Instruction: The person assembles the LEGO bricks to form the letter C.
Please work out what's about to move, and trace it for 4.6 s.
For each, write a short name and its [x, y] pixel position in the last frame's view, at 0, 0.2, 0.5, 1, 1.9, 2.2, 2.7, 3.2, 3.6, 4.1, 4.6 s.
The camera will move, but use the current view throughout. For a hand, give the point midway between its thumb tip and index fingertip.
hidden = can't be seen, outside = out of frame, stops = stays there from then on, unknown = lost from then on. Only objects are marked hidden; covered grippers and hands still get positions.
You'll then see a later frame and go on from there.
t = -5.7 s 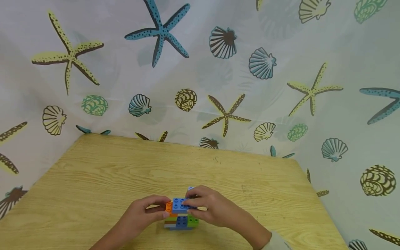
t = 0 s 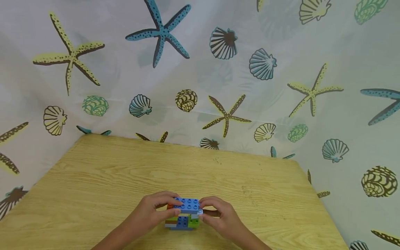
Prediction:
multicolored LEGO brick assembly: [182, 214] [183, 214] [183, 214] [183, 214] [183, 214] [184, 214] [184, 214] [184, 213] [184, 205] [184, 201] [188, 203]
small light blue LEGO brick: [198, 214] [198, 214] [197, 215] [197, 215] [198, 214] [199, 213] [199, 213] [198, 211] [197, 197] [197, 190] [201, 193]
left hand: [174, 199] [173, 199] [174, 199] [174, 199] [174, 199] [175, 198] [170, 196] [166, 200] [166, 186] [168, 180] [173, 181]
right hand: [190, 204] [190, 204] [189, 205] [188, 206] [190, 204] [190, 204] [190, 203] [190, 202] [188, 186] [188, 180] [193, 182]

